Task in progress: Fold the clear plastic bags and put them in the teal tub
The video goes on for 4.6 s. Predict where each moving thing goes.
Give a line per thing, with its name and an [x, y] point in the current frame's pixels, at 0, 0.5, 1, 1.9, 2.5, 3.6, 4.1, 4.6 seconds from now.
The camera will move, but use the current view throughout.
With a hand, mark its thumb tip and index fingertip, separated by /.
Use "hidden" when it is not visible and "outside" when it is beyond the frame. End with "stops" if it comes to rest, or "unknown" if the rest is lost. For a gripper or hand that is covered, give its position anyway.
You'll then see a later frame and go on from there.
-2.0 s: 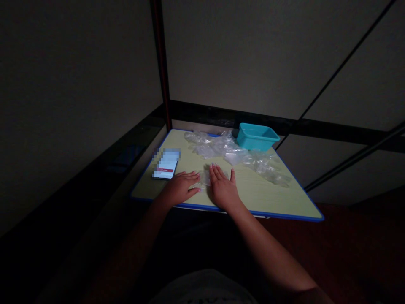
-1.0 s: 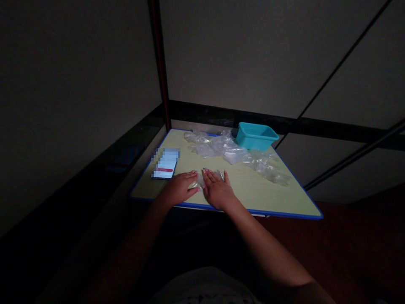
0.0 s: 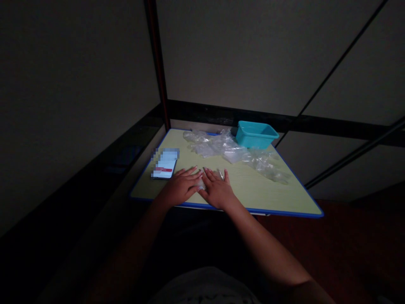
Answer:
small clear plastic bag: [201, 180] [202, 178] [209, 180] [211, 181] [211, 181] [208, 181] [211, 181] [218, 180]
left hand: [199, 187]/[204, 180] [199, 188]/[204, 181] [199, 188]/[205, 181] [199, 189]/[205, 181] [199, 189]/[204, 181] [200, 191]/[204, 180] [200, 192]/[204, 181] [216, 191]/[222, 179]
right hand: [198, 187]/[200, 172] [202, 183]/[203, 166] [212, 170]/[213, 172] [217, 165]/[221, 175] [220, 175]/[224, 178] [211, 193]/[214, 175] [221, 200]/[224, 181] [219, 201]/[224, 181]

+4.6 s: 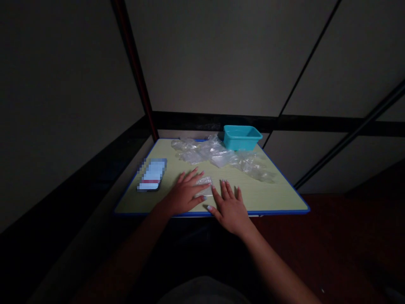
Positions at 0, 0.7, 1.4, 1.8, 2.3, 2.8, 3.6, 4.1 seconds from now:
left hand: [203, 198]/[209, 185] [208, 192]/[214, 182] [206, 183]/[210, 174] [206, 182]/[209, 171] [207, 192]/[207, 172] unknown

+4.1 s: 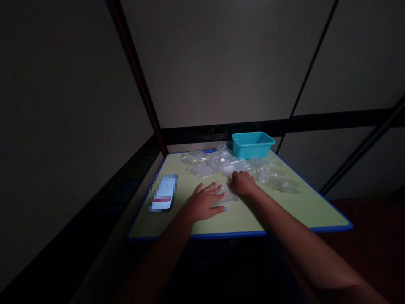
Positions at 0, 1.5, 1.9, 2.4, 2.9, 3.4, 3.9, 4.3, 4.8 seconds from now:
small clear plastic bag: [223, 196] [229, 200] [229, 199] [227, 196] [222, 196] [218, 195] [212, 193] [209, 195] [223, 194]
left hand: [225, 209]/[228, 196] [229, 204]/[231, 185] [235, 204]/[228, 186] [232, 203]/[224, 187] [223, 202]/[214, 187] [217, 198]/[205, 184] [247, 206]/[229, 189] [244, 196]/[226, 183] [233, 197]/[223, 185]
right hand: [229, 184]/[232, 180] [225, 208]/[225, 185] [228, 209]/[225, 186] [227, 208]/[226, 186] [222, 209]/[225, 185] [222, 209]/[225, 184] [231, 209]/[224, 187] [230, 207]/[224, 187] [224, 209]/[225, 185]

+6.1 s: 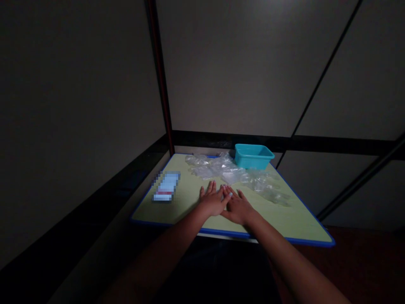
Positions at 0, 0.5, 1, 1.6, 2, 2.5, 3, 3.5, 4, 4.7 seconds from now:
small clear plastic bag: [219, 191] [219, 197] [215, 197] [207, 196] [205, 195] [217, 197] [216, 196] [220, 196] stops
left hand: [231, 194]/[223, 185] [222, 194]/[215, 184] [213, 194]/[201, 183] [240, 203]/[227, 189] [235, 202]/[223, 189] [220, 202]/[213, 189] [216, 201]/[210, 187] [219, 203]/[217, 192] [220, 205]/[220, 196] [220, 205]/[221, 196]

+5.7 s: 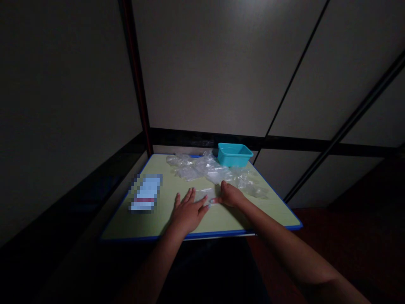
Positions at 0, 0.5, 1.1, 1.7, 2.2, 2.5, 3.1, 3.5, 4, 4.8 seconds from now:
small clear plastic bag: [206, 196] [207, 197] [206, 196] [206, 196] [204, 200] [210, 191] [214, 185] [219, 181] [224, 179] [239, 170]
left hand: [208, 207]/[208, 197] [210, 209]/[210, 199] [210, 209]/[210, 199] [203, 202]/[202, 189] [208, 190]/[209, 183] [215, 182]/[214, 185] [221, 174]/[217, 174] [227, 172]/[224, 172] [225, 180]/[222, 182] [238, 174]/[232, 176]
right hand: [213, 202]/[220, 190] [216, 184]/[216, 188] [209, 187]/[217, 188] [209, 187]/[213, 191] [213, 188]/[214, 191] [217, 180]/[218, 182] [222, 176]/[223, 178] [226, 171]/[227, 174] [230, 169]/[228, 171] [246, 160]/[245, 163]

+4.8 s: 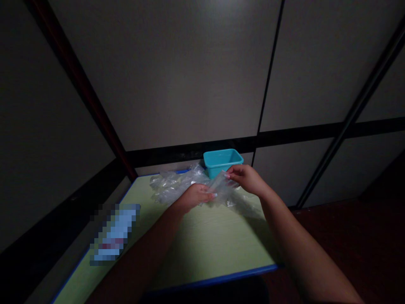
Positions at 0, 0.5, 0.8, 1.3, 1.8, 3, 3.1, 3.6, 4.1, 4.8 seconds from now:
small clear plastic bag: [220, 189] [227, 189] [232, 188] [234, 166] [222, 162] [222, 166] [222, 166] [222, 163] [222, 165] hidden
left hand: [218, 195]/[216, 195] [208, 156]/[206, 161] [211, 157]/[210, 159] [212, 166]/[211, 162] stops
right hand: [224, 176]/[227, 178] [234, 176]/[236, 179] [238, 174]/[240, 176] [245, 155]/[249, 157] [229, 148]/[230, 149] [226, 156]/[226, 157] [229, 157]/[229, 158] [229, 151]/[227, 152] [224, 152]/[224, 153] unknown

